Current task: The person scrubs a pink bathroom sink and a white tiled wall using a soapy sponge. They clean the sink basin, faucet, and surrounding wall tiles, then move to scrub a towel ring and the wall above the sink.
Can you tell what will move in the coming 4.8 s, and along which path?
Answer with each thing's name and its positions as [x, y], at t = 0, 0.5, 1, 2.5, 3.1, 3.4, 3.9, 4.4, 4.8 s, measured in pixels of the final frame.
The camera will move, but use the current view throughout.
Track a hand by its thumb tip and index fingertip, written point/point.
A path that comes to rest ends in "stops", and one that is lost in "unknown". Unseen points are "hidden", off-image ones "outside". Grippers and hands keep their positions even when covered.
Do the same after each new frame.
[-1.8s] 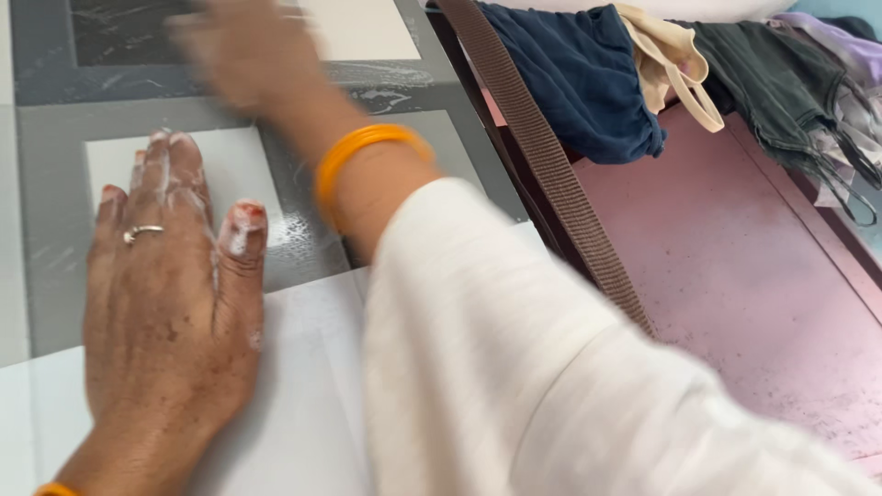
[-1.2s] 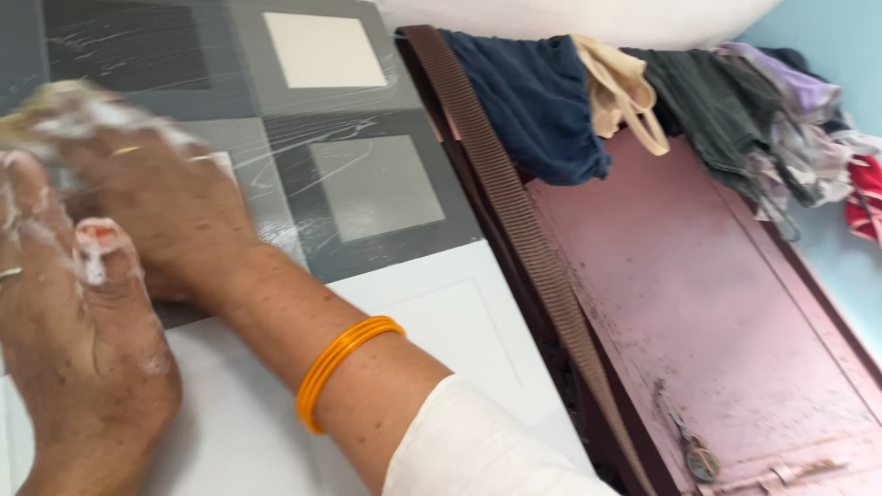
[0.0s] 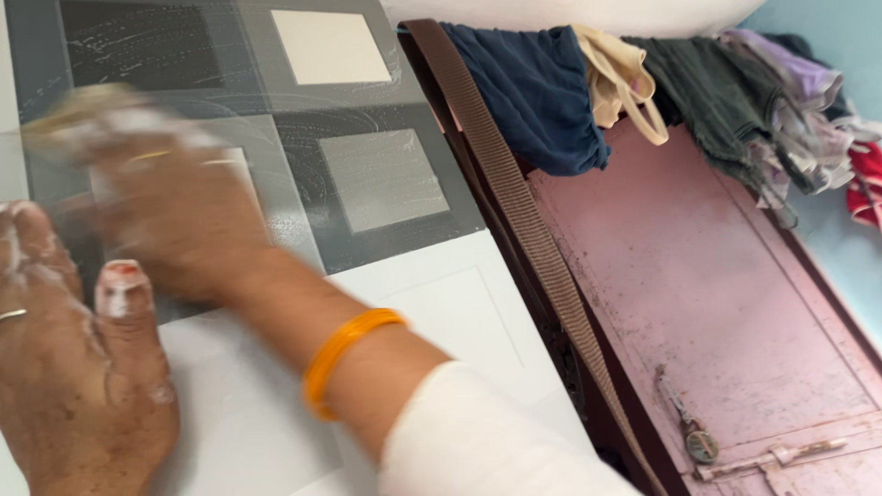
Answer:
soapy yellow sponge: [80, 117] [256, 184] [403, 240] [414, 241] [357, 193] [323, 163] [278, 124] [303, 179] [325, 226]
left hand: [135, 275]/[34, 216] [228, 308]/[180, 228] [336, 340]/[302, 264] [339, 342]/[295, 269] [247, 323]/[198, 244] [237, 322]/[177, 248] [225, 293]/[147, 241] [215, 296]/[141, 237] [237, 327]/[188, 260]
right hand: [88, 215]/[88, 149] [288, 383]/[271, 349] [405, 329]/[397, 266] [410, 343]/[402, 269] [209, 378]/[214, 348] [214, 366]/[209, 348] [244, 186]/[261, 128] [276, 105]/[298, 97] [339, 309]/[332, 245]

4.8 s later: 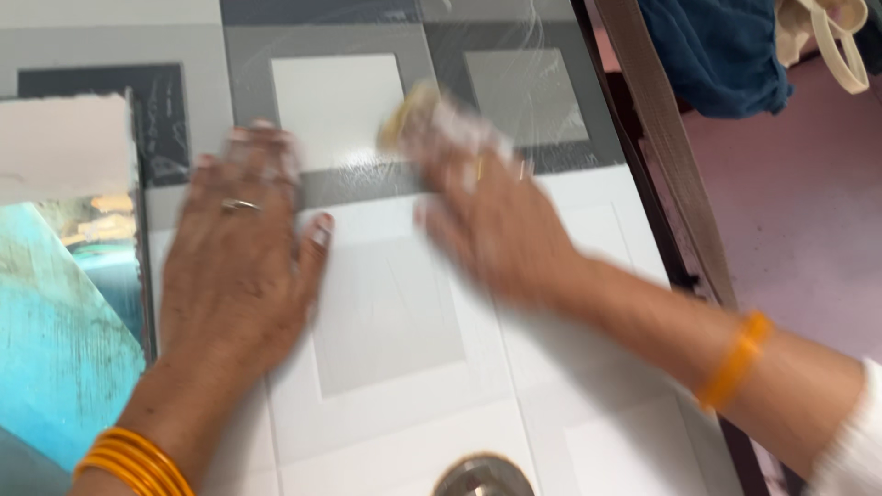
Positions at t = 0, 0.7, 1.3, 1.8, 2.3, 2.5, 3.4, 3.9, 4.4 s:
soapy yellow sponge: [413, 120] [535, 462] outside outside [462, 400] [511, 252] [406, 365] [402, 187] [447, 246]
left hand: [329, 221]/[281, 150] [465, 404]/[454, 319] [290, 323]/[280, 245] [303, 344]/[288, 260] [477, 418]/[464, 312] [465, 390]/[452, 294] [355, 399]/[340, 304] [291, 354]/[267, 276] [323, 389]/[312, 296]
right hand: [426, 212]/[419, 143] outside/[536, 462] [352, 437]/[312, 410] outside [492, 492]/[456, 423] [504, 347]/[501, 273] [439, 428]/[400, 372] [405, 264]/[375, 212] [427, 335]/[437, 261]

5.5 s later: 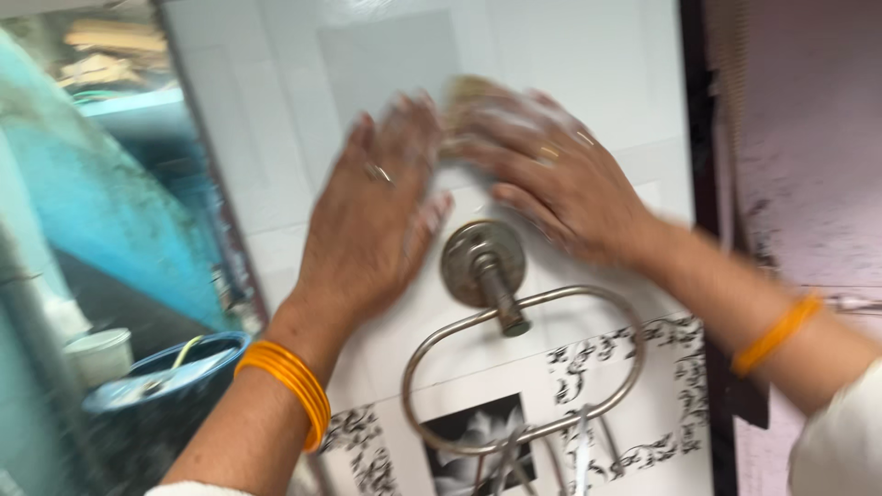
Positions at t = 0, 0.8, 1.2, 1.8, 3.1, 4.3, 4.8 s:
soapy yellow sponge: [473, 106] [463, 76] [545, 239] hidden [429, 335] [519, 449] [545, 207]
left hand: [446, 192]/[431, 107] [365, 227]/[348, 129] [396, 330]/[401, 244] [414, 408]/[401, 285] [364, 454]/[397, 385] [409, 437]/[406, 360] [398, 389]/[356, 312]
right hand: [492, 207]/[466, 169] [501, 159]/[464, 105] [562, 307]/[547, 262] [434, 372]/[424, 333] [461, 417]/[434, 359] outside/[515, 448] [533, 317]/[544, 242]

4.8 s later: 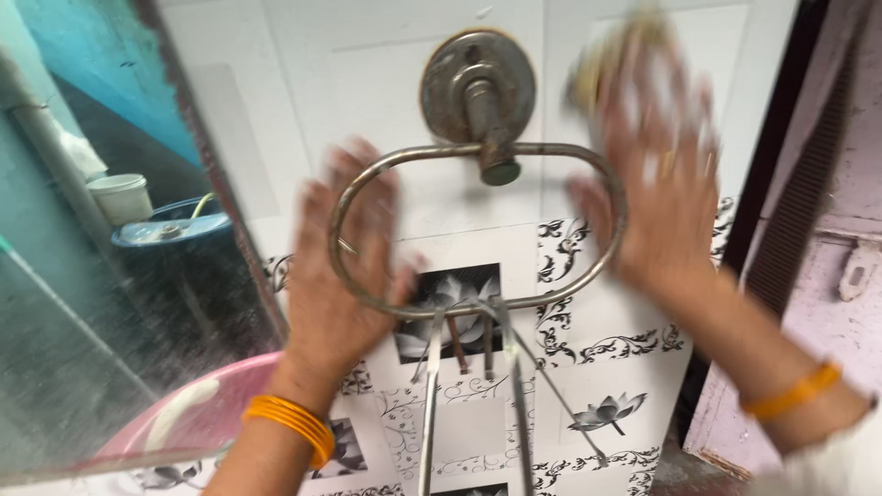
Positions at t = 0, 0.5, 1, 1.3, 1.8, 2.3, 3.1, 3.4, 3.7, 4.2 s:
soapy yellow sponge: [617, 65] [541, 304] [508, 383] [486, 438] [568, 61] outside [588, 80] [601, 144] [497, 25] outside
left hand: [424, 259]/[384, 175] [440, 357]/[431, 300] [415, 353]/[397, 290] [411, 321]/[388, 255] [407, 162]/[377, 65] [415, 102]/outside [424, 88]/outside [428, 93]/outside [421, 76]/outside outside
right hand: [574, 199]/[606, 112] [548, 363]/[539, 321] [450, 424]/[425, 390] [532, 451]/[485, 442] [566, 157]/[570, 67] [524, 12]/outside outside [533, 203]/[601, 131] outside outside

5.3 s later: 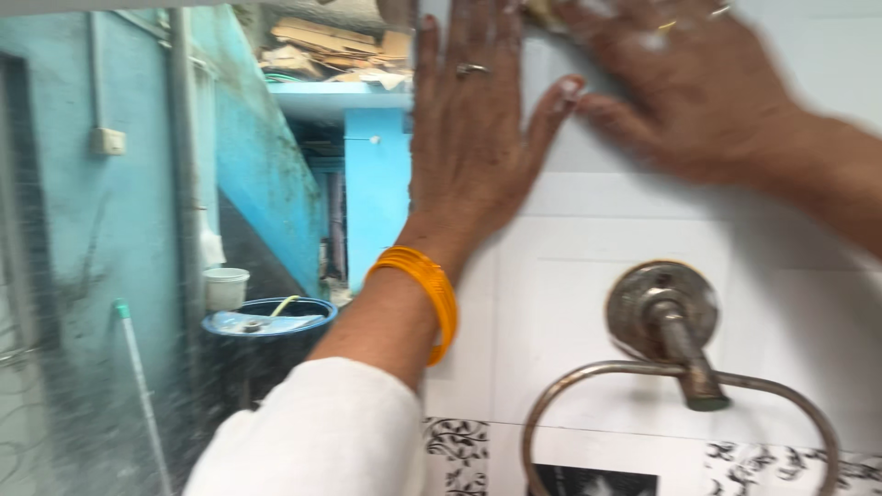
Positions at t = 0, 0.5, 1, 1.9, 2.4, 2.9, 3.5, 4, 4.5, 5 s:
soapy yellow sponge: [547, 14] hidden hidden hidden hidden hidden hidden hidden [786, 398] [525, 457]
left hand: [573, 84]/outside [570, 107]/[488, 6] [562, 117]/[485, 14] [564, 124]/[485, 11] [552, 112]/[481, 12] [545, 90]/outside [598, 229]/[607, 114] [637, 334]/[660, 210] outside/[647, 401] outside
right hand: [595, 79]/[606, 6] [510, 70]/[512, 28] [517, 117]/[502, 40] [542, 6]/outside unknown

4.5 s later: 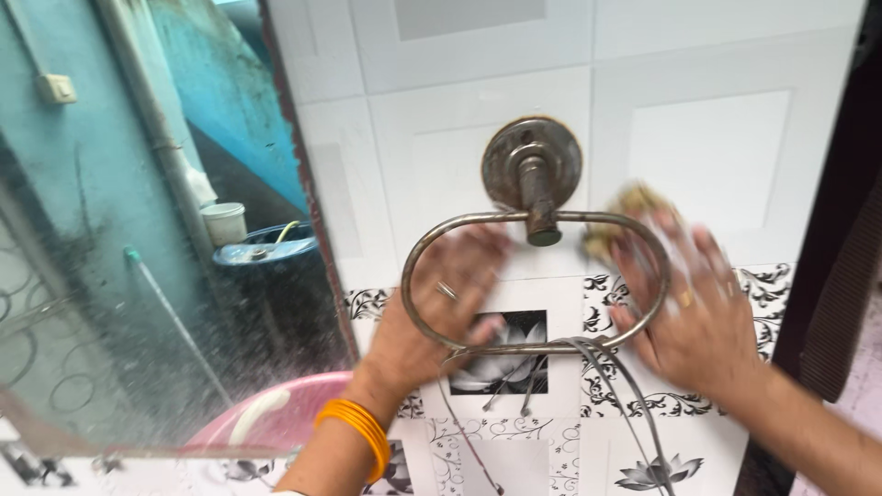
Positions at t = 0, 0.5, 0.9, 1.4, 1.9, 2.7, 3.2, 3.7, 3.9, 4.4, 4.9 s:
soapy yellow sponge: [623, 223] [453, 306] [482, 468] [591, 492] [667, 324] [467, 407] [501, 384] [534, 360] [549, 464] [659, 470] [715, 382]
left hand: [501, 323]/[505, 239] [491, 402]/[529, 355] [501, 397]/[553, 341] [561, 401]/[609, 333] [572, 426]/[606, 356] [445, 361]/[413, 292] [428, 333]/[391, 266] [526, 361]/[503, 287] [564, 428]/[571, 349] [609, 433]/[615, 356] [628, 417]/[647, 361]
right hand: [613, 312]/[621, 242] [494, 385]/[492, 354] outside/[481, 458] outside/[585, 495] [639, 404]/[660, 350] [480, 466]/[470, 412] [445, 461]/[412, 431] [531, 440]/[520, 389] outside/[536, 463] outside/[646, 445] [656, 457]/[709, 412]

